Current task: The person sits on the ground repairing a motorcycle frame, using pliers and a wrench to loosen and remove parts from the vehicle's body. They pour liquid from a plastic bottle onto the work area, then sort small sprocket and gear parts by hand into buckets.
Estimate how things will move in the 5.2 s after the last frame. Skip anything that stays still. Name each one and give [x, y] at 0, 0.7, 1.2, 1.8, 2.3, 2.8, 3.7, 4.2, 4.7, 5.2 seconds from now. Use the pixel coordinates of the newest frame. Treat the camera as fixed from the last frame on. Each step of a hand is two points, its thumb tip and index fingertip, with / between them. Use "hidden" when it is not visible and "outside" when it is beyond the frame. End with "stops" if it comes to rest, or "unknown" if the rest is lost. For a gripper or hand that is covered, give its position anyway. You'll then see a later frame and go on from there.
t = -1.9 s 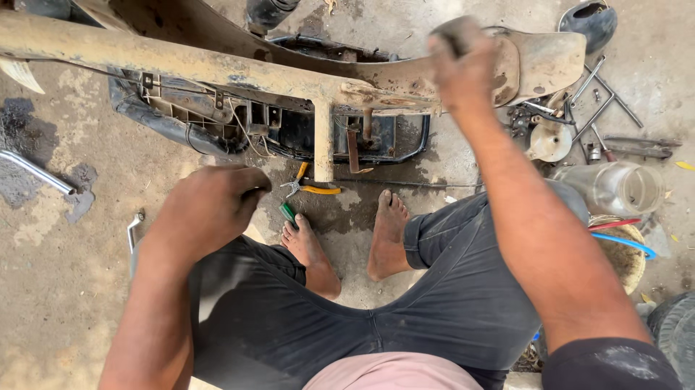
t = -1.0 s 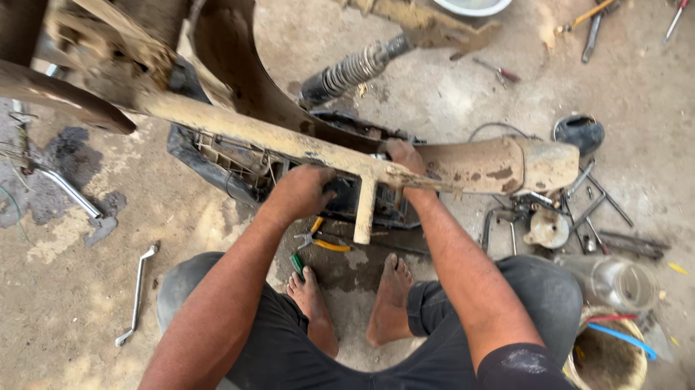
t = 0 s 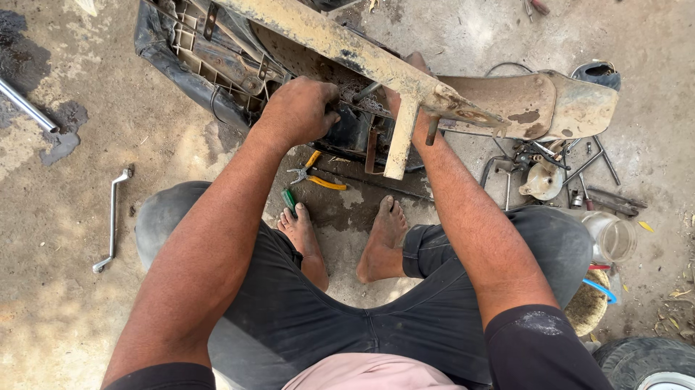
yellow-handled pliers: [311, 174] [311, 174] [311, 174] [311, 174] [353, 201] [421, 151] [458, 59] [504, 62] [469, 78] [411, 92]
tubular steel socket wrench: [367, 91] [376, 85] [365, 83] [370, 91] [376, 83] hidden hidden hidden hidden [388, 74]
left hand: [335, 121]/[331, 103] [361, 84]/[374, 75] [372, 94]/[368, 77] [371, 100]/[361, 93] [376, 95]/[373, 81] [369, 90]/[369, 84] [367, 89]/[369, 79] [377, 92]/[374, 88] [375, 91]/[376, 85] [376, 88]/[384, 77]
right hand: [378, 67]/[393, 65] [390, 88]/[386, 59] [353, 129]/[361, 126] [317, 183]/[319, 171] [345, 201]/[349, 208] [405, 151]/[411, 146] [424, 99]/[435, 99] [421, 110]/[428, 105] [421, 108]/[432, 101] [428, 113]/[436, 107]

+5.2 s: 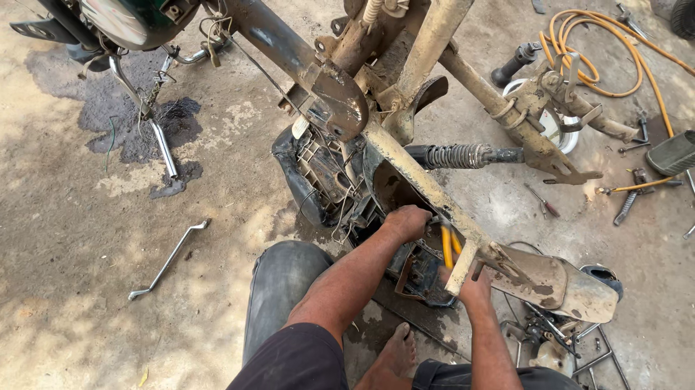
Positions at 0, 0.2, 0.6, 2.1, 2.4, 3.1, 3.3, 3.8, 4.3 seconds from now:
yellow-handled pliers: [448, 239] [502, 223] [472, 221] [403, 306] [370, 311] [385, 316] stops
green-handled screwdriver: hidden hidden hidden hidden [318, 297] [320, 294] [319, 293] [334, 280] [416, 359]
tubular steel socket wrench: [433, 220] [435, 220] [430, 218] hidden hidden [412, 228] [434, 219] stops
right hand: [457, 260]/[465, 257] [478, 258]/[488, 256] [464, 264]/[471, 263] [421, 344]/[419, 330] [388, 340]/[387, 333] [316, 289]/[332, 293] [311, 288]/[327, 295] [325, 280]/[337, 273] [410, 350]/[417, 336]

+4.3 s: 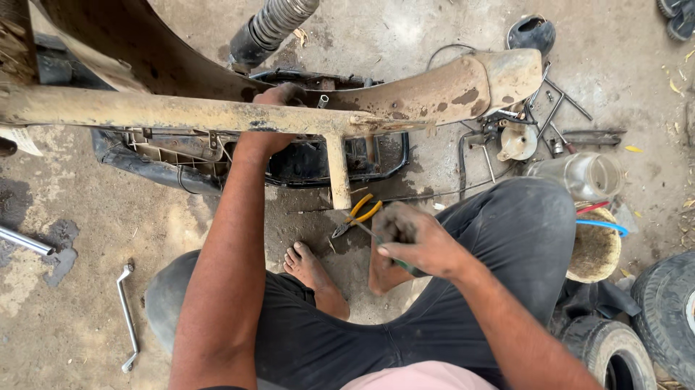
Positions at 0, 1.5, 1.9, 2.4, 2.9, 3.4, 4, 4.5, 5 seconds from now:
green-handled screwdriver: [386, 249] [297, 226] [287, 214] [274, 208] [220, 178] [244, 183] hidden hidden hidden
left hand: [304, 112]/[302, 92] [309, 120]/[322, 97] [306, 114]/[321, 98] [310, 108]/[321, 97] [315, 107]/[313, 106] [341, 110]/[332, 102] [335, 97]/[334, 105] [332, 108]/[327, 98] [335, 106]/[330, 94]
right hand: [374, 250]/[375, 231] [301, 203]/[290, 206] [284, 199]/[284, 210] [269, 199]/[266, 206] [234, 161]/[233, 161] [242, 166]/[248, 174] [261, 186]/[267, 176] [264, 182]/[271, 161] [271, 188]/[278, 172]

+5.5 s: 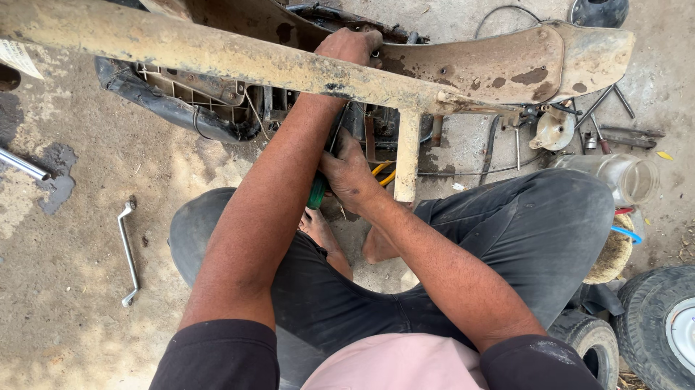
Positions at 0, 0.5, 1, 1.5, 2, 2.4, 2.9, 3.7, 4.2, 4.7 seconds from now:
green-handled screwdriver: [325, 170] [327, 155] [333, 156] [352, 154] [380, 154] [374, 144] [394, 139] [430, 98] [423, 112] [424, 123]
tubular steel socket wrench: hidden [371, 59] [375, 55] [379, 54] hidden hidden hidden hidden [389, 58] [401, 33]
left hand: [381, 61]/[373, 48] [374, 56]/[374, 23] [387, 65]/[384, 40] [390, 61]/[389, 35] [380, 55]/[383, 36] [384, 52]/[389, 44] [386, 52]/[390, 50] [378, 52]/[385, 46] [390, 56]/[376, 53] [382, 51]/[386, 40]
right hand: [307, 148]/[313, 133] [304, 150]/[316, 142] [312, 156]/[321, 149] [330, 164]/[335, 150] [359, 172]/[370, 158] [360, 165]/[368, 159] [388, 170]/[403, 148] [442, 107]/[460, 116] [423, 142]/[436, 137] [419, 140]/[424, 146]

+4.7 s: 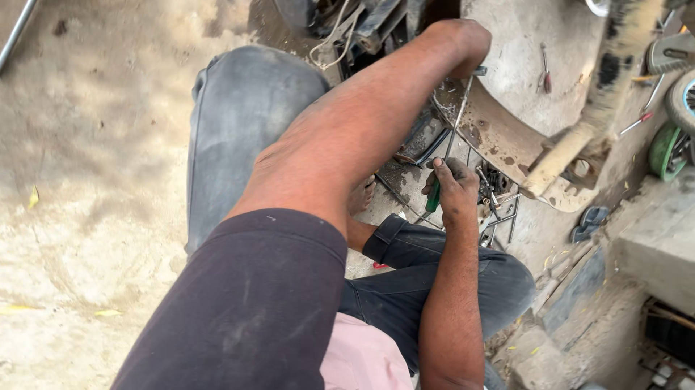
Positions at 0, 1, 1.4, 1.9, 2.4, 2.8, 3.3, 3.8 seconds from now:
green-handled screwdriver: [448, 149] [467, 163] [469, 161] [449, 196] [458, 165] [453, 165] [448, 165] [440, 152]
tubular steel socket wrench: [478, 71] [482, 76] [476, 77] [498, 77] [470, 64] [465, 65] stops
left hand: [456, 71]/[461, 66] [464, 67]/[467, 71] [458, 75]/[465, 71] [483, 83]/[492, 80] [458, 68]/[477, 59] [453, 65]/[475, 59] [451, 68]/[470, 60] [449, 74]/[468, 62]
right hand: [436, 159]/[432, 167] [459, 171]/[452, 177] [460, 168]/[452, 171] [461, 168]/[454, 170] [450, 165]/[444, 169] [447, 165]/[442, 170] [442, 170]/[453, 152] [437, 156]/[449, 135]

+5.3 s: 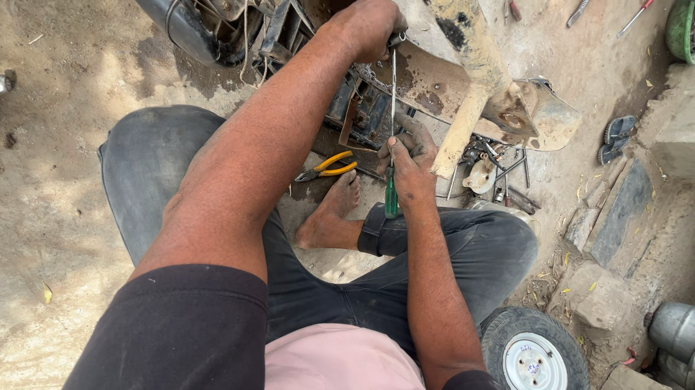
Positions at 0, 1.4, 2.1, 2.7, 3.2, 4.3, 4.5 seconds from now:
green-handled screwdriver: [392, 135] [362, 111] [372, 99] [401, 108] [434, 97] [383, 91] [387, 97]
tubular steel socket wrench: [396, 39] [415, 41] [366, 54] [373, 51] [391, 44] [376, 43] [373, 46]
left hand: [383, 51]/[405, 28] [398, 51]/[414, 36] [383, 114]/[372, 129] [413, 125]/[400, 126] [443, 124]/[428, 104] [382, 123]/[382, 114] [383, 129]/[384, 115]
right hand: [389, 139]/[394, 117] [397, 88]/[394, 78] [388, 5]/[393, 37] [386, 10]/[395, 26] [407, 7]/[413, 25] outside/[381, 13] [383, 5]/[381, 23]

